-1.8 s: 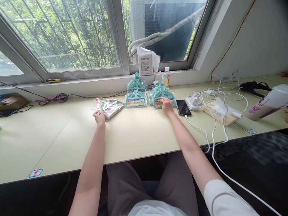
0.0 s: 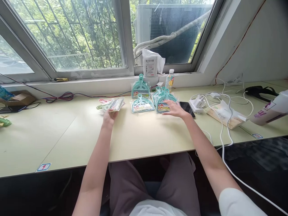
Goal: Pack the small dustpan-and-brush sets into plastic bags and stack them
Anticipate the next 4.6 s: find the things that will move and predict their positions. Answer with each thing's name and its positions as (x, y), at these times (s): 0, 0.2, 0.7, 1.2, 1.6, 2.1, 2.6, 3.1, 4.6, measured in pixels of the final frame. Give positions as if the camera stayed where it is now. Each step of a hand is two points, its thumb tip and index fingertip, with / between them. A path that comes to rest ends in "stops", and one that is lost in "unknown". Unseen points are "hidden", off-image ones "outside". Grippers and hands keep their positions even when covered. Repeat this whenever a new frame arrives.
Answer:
green dustpan-and-brush set: (113, 105) (112, 106) (113, 107) (113, 107) (113, 107) (130, 101) (131, 101) (135, 106) (125, 107)
colorful paper label card: hidden hidden hidden hidden hidden (136, 104) (136, 106) (139, 111) (144, 123)
left hand: (113, 109)/(112, 107) (114, 110)/(113, 108) (115, 111)/(114, 109) (115, 112)/(114, 109) (115, 112)/(114, 109) (127, 114)/(127, 106) (129, 115)/(129, 107) (122, 108)/(126, 107) (115, 105)/(117, 104)
right hand: (164, 112)/(163, 102) (173, 112)/(167, 105) (168, 105)/(162, 100) (166, 106)/(163, 102) (167, 108)/(163, 105) (133, 113)/(130, 113) (141, 106)/(141, 108) (142, 107)/(145, 105) (142, 121)/(142, 119)

